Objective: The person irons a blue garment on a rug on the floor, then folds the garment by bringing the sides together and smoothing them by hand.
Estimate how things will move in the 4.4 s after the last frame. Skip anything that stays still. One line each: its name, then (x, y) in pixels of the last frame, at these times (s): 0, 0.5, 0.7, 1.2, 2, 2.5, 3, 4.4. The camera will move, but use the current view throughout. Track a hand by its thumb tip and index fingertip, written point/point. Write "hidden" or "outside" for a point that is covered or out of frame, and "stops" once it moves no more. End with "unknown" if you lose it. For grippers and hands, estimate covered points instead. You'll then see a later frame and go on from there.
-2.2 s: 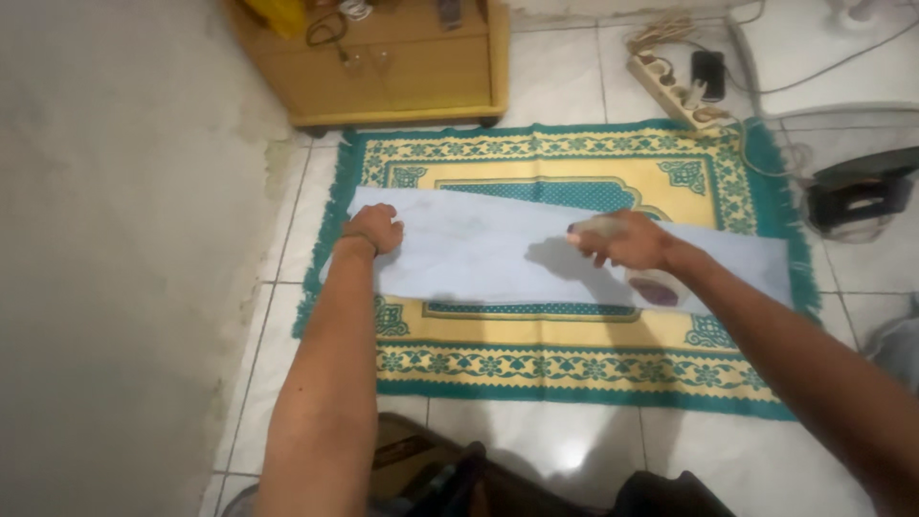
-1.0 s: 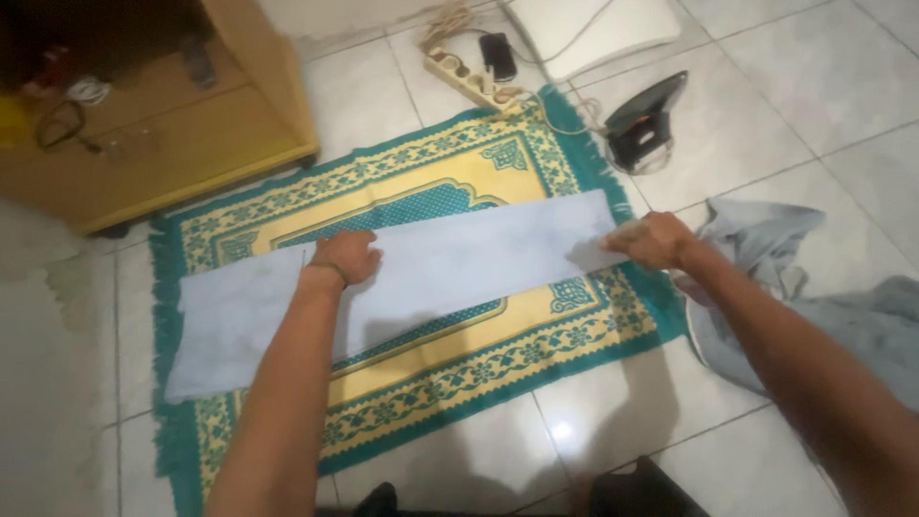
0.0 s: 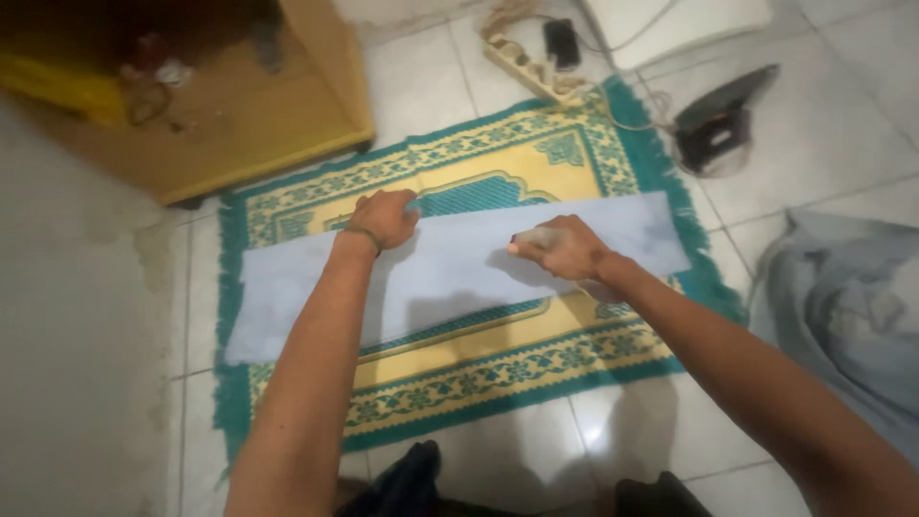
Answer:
clear spray bottle with purple nozzle: (572, 263) (446, 272) (461, 268) (650, 208) (755, 221) (758, 208) stops
dark corded clothes iron: (721, 122) (721, 122) (721, 122) (721, 122) (721, 122) (721, 122) (701, 68) (596, 248)
left hand: (415, 216)/(412, 201) (306, 243)/(301, 233) (295, 254)/(287, 244) (472, 185)/(468, 171) (611, 226)/(612, 213) (598, 232)/(599, 219) (590, 244)/(591, 228) (516, 288)/(492, 251)
right hand: (512, 251)/(515, 246) (385, 267)/(391, 265) (399, 264)/(410, 262) (638, 168)/(650, 166) (731, 205)/(781, 211) (678, 157)/(720, 161) (706, 60)/(723, 59) (578, 254)/(592, 235)

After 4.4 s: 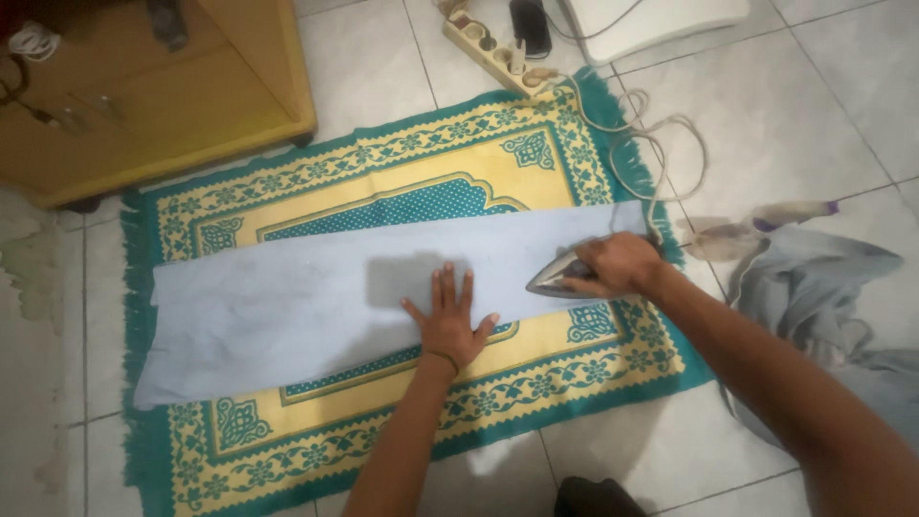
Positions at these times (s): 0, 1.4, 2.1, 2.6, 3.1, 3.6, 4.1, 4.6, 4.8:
dark corded clothes iron: (582, 273) (625, 247) (638, 240) (650, 245) (617, 250) (613, 246) (593, 253) (582, 263) (579, 261)
left hand: (494, 315)/(466, 272) (573, 310)/(554, 234) (567, 313)/(558, 232) (565, 311)/(557, 230) (565, 310)/(555, 229) (566, 311)/(554, 229) (558, 310)/(542, 233) (551, 298)/(532, 233) (542, 304)/(525, 233)
right hand: (563, 282)/(578, 257) (618, 210)/(633, 224) (634, 209)/(656, 211) (650, 215)/(677, 220) (612, 221)/(632, 222) (609, 212)/(626, 211) (590, 221)/(614, 220) (579, 235)/(603, 231) (574, 231)/(596, 229)

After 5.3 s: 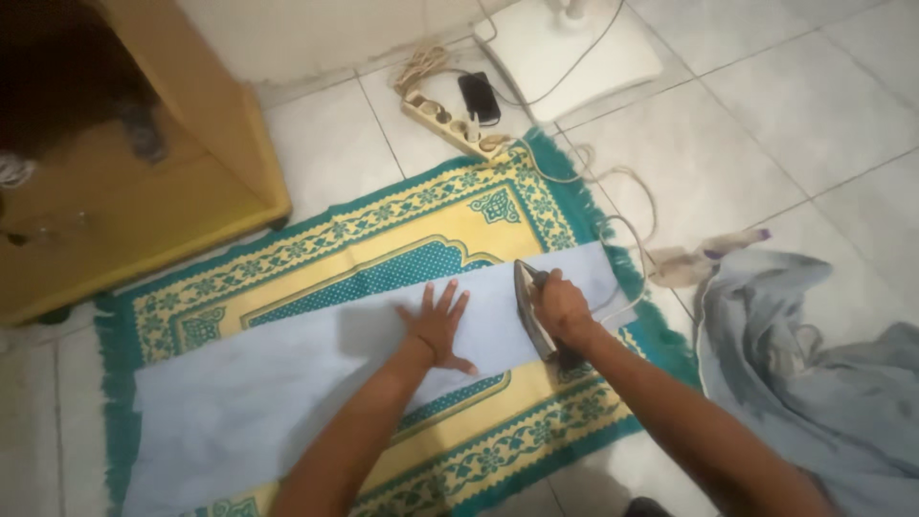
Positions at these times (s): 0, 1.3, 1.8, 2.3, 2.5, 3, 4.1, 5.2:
dark corded clothes iron: (543, 313) (501, 312) (486, 321) (483, 317) (478, 326) (479, 315) (569, 286) (466, 336)
left hand: (474, 374)/(464, 289) (466, 385)/(442, 286) (453, 389)/(428, 289) (447, 392)/(424, 290) (446, 393)/(421, 291) (446, 393)/(419, 291) (450, 393)/(423, 291) (371, 411)/(335, 344)
right hand: (534, 288)/(553, 281) (492, 291)/(511, 283) (475, 299)/(497, 291) (470, 290)/(493, 286) (467, 303)/(489, 295) (465, 290)/(489, 284) (564, 257)/(580, 257) (447, 345)/(463, 323)

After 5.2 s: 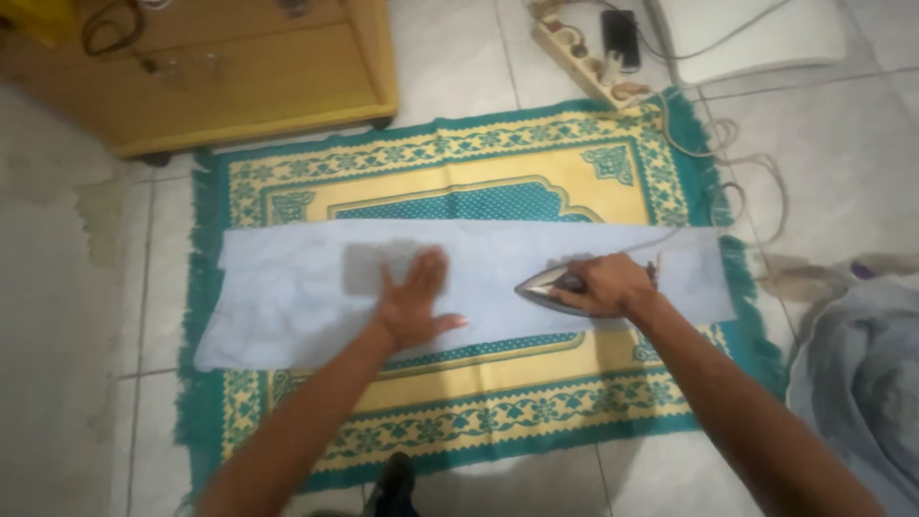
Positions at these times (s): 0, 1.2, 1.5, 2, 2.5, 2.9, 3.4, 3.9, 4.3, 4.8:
dark corded clothes iron: (574, 287) (516, 308) (545, 315) (570, 311) (576, 309) (679, 316) (690, 305) (694, 288) (718, 265) (643, 253)
left hand: (460, 332)/(439, 260) (354, 325)/(310, 284) (353, 325)/(309, 284) (350, 327)/(307, 286) (354, 314)/(311, 277) (513, 335)/(509, 303) (594, 325)/(575, 278) (593, 323)/(573, 282) (593, 324)/(574, 283) (534, 317)/(508, 286)
right hand: (555, 290)/(572, 275) (494, 320)/(507, 301) (525, 330)/(551, 317) (548, 326)/(576, 316) (559, 326)/(588, 312) (662, 329)/(676, 304) (673, 317)/(680, 285) (678, 283)/(705, 275) (699, 240)/(716, 242) (633, 257)/(647, 238)

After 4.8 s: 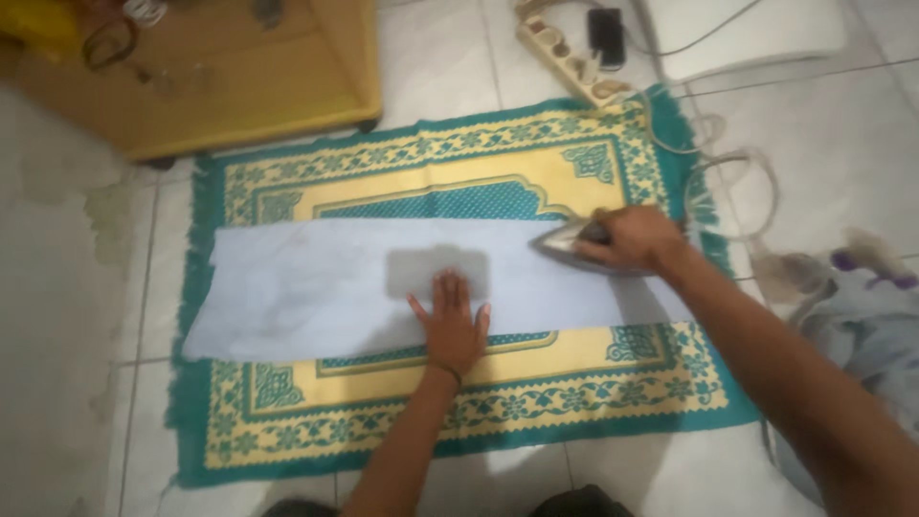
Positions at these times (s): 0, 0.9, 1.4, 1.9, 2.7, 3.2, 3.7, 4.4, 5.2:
dark corded clothes iron: (592, 246) (514, 245) (517, 243) (526, 267) (574, 279) (602, 276) (626, 285) (651, 284) (532, 271)
left hand: (487, 310)/(462, 279) (472, 314)/(440, 281) (473, 317)/(440, 282) (478, 316)/(454, 277) (525, 328)/(504, 278) (528, 328)/(504, 278) (526, 325)/(502, 276) (525, 325)/(499, 276) (483, 321)/(465, 280)
right hand: (579, 249)/(599, 230) (493, 240)/(513, 222) (494, 229)/(517, 216) (511, 240)/(524, 231) (569, 248)/(580, 245) (600, 248)/(611, 244) (624, 253)/(645, 251) (658, 250)/(677, 250) (521, 238)/(547, 230)

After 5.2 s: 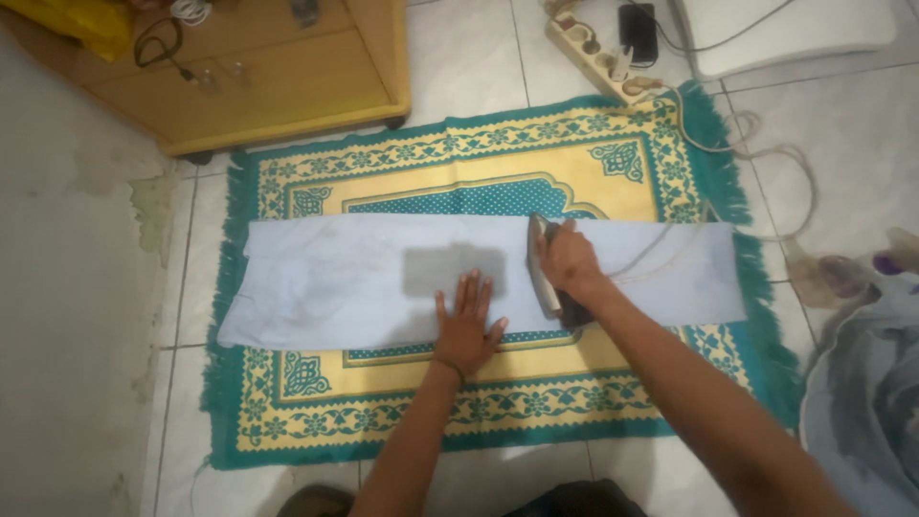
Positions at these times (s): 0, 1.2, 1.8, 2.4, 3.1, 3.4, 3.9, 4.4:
dark corded clothes iron: (553, 271) (455, 303) (410, 302) (394, 302) (349, 306) (350, 303) (351, 297) (365, 292)
left hand: (503, 320)/(485, 279) (310, 305)/(281, 276) (306, 305)/(270, 280) (224, 309)/(193, 312) (205, 288)/(214, 312) (205, 299)/(202, 323) (259, 314)/(265, 330) (279, 310)/(292, 314)
right hand: (542, 237)/(568, 231) (434, 309)/(451, 284) (387, 314)/(408, 295) (368, 307)/(396, 287) (326, 321)/(341, 298) (320, 312)/(344, 286) (328, 306)/(359, 286) (340, 297)/(371, 279)

